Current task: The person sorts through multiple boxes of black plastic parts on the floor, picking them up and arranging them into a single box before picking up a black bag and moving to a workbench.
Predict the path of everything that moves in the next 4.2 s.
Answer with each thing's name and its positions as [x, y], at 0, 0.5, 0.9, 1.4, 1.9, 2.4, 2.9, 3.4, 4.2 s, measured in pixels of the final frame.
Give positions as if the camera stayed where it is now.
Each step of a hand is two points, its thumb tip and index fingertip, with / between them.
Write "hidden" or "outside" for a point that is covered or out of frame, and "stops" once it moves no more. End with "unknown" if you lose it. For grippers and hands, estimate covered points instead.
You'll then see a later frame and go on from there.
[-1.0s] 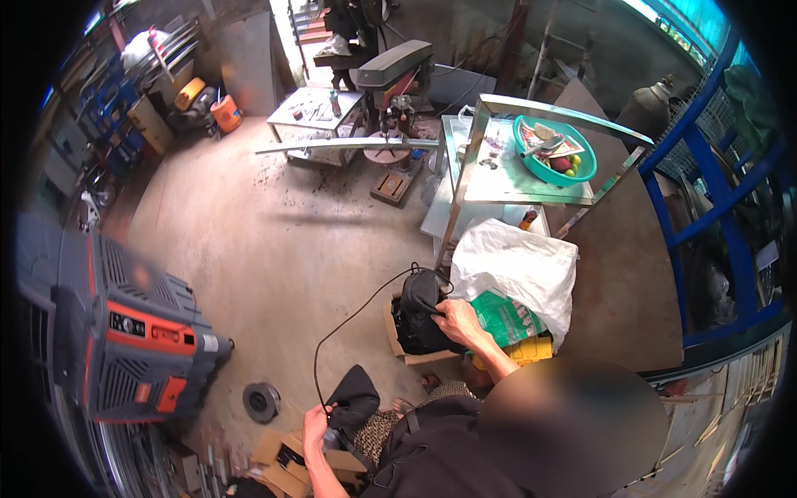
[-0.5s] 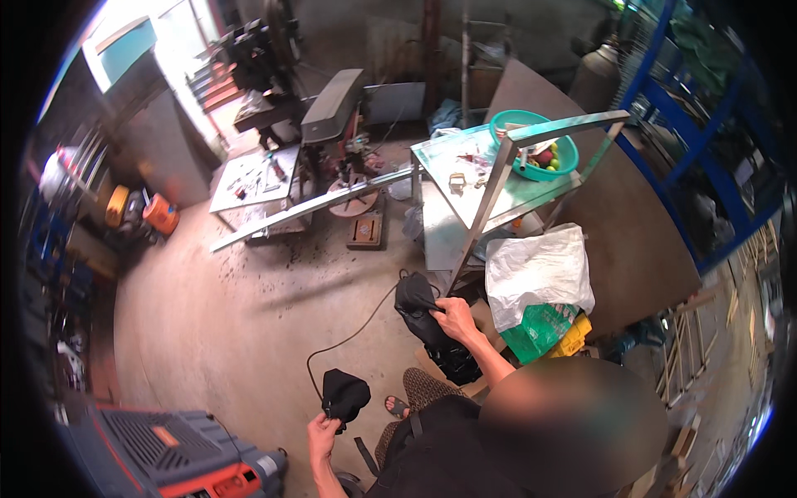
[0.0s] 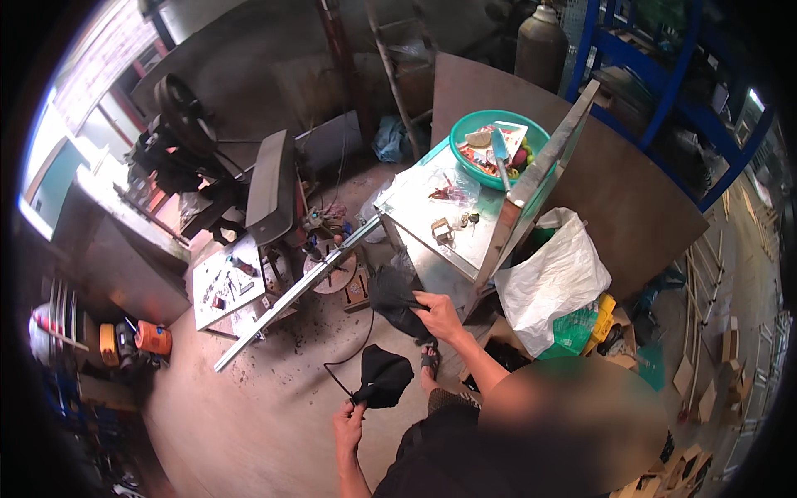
small black bag with straps: [395, 298] [388, 218] [401, 199] [421, 186] [414, 174] stops
black cap with attached device: [384, 376] [373, 291] [380, 240] [369, 207] [423, 179] [479, 175] [457, 165] [438, 184] [462, 213]
left hand: [361, 403]/[364, 411] [349, 308]/[356, 317] [362, 264]/[369, 276] [353, 237]/[356, 251] [390, 194]/[393, 207] [446, 176]/[458, 184] [423, 176]/[435, 177] [415, 207]/[429, 204] [425, 212]/[431, 207]
right hand: [413, 308]/[409, 296] [402, 231]/[401, 221] [417, 202]/[417, 199] [438, 192]/[443, 187] [454, 260]/[457, 256] [432, 341]/[432, 342] [457, 246]/[445, 248] [465, 220]/[463, 219] [480, 230]/[488, 231]

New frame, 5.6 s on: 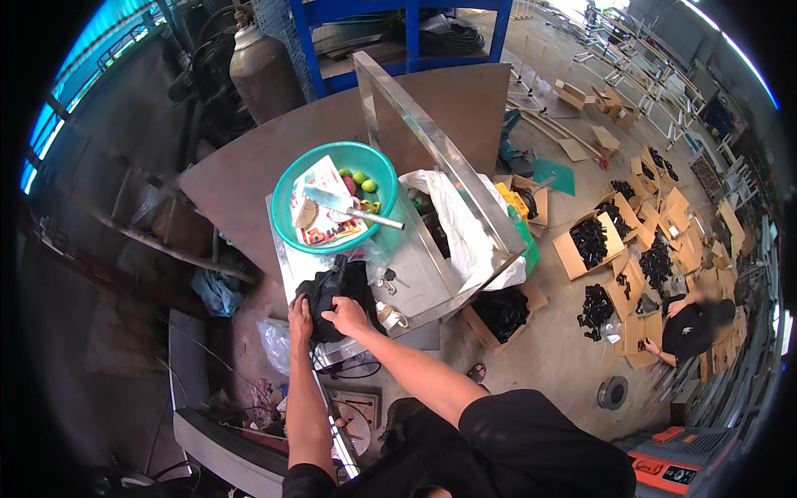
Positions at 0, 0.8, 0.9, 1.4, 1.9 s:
black cap with attached device: [344, 290] [362, 295] [362, 295] [362, 295] hidden
left hand: [307, 299]/[304, 293] [293, 297]/[290, 297] [328, 308]/[327, 311] [556, 331]/[551, 320] [479, 378]/[474, 377]
right hand: [328, 310]/[337, 308] [546, 443]/[545, 445] [534, 462]/[532, 464] [551, 444]/[549, 443] [588, 402]/[586, 401]

